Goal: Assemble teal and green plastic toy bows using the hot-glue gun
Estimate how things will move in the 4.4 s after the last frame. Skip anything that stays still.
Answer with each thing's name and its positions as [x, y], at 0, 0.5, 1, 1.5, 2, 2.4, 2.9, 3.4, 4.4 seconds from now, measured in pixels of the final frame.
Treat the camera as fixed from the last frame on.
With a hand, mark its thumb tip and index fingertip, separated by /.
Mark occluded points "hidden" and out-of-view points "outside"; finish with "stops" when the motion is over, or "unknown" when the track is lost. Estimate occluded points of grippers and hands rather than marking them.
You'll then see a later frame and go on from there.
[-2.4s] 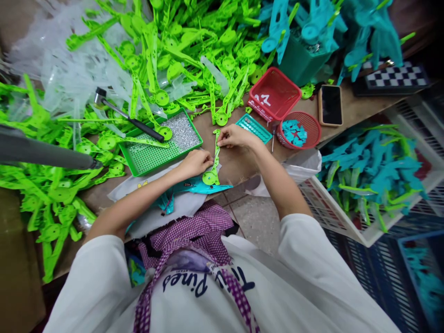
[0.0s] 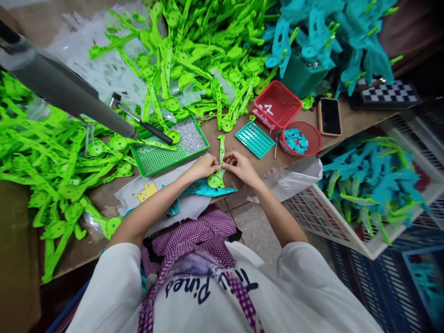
left hand: [219, 168]/[218, 169] [219, 167]/[224, 163] [219, 167]/[222, 165] [216, 169]/[218, 167] [216, 171]/[221, 167] [211, 172]/[219, 169] [217, 177]/[220, 176] [216, 177]/[221, 175] [208, 181]/[211, 181]

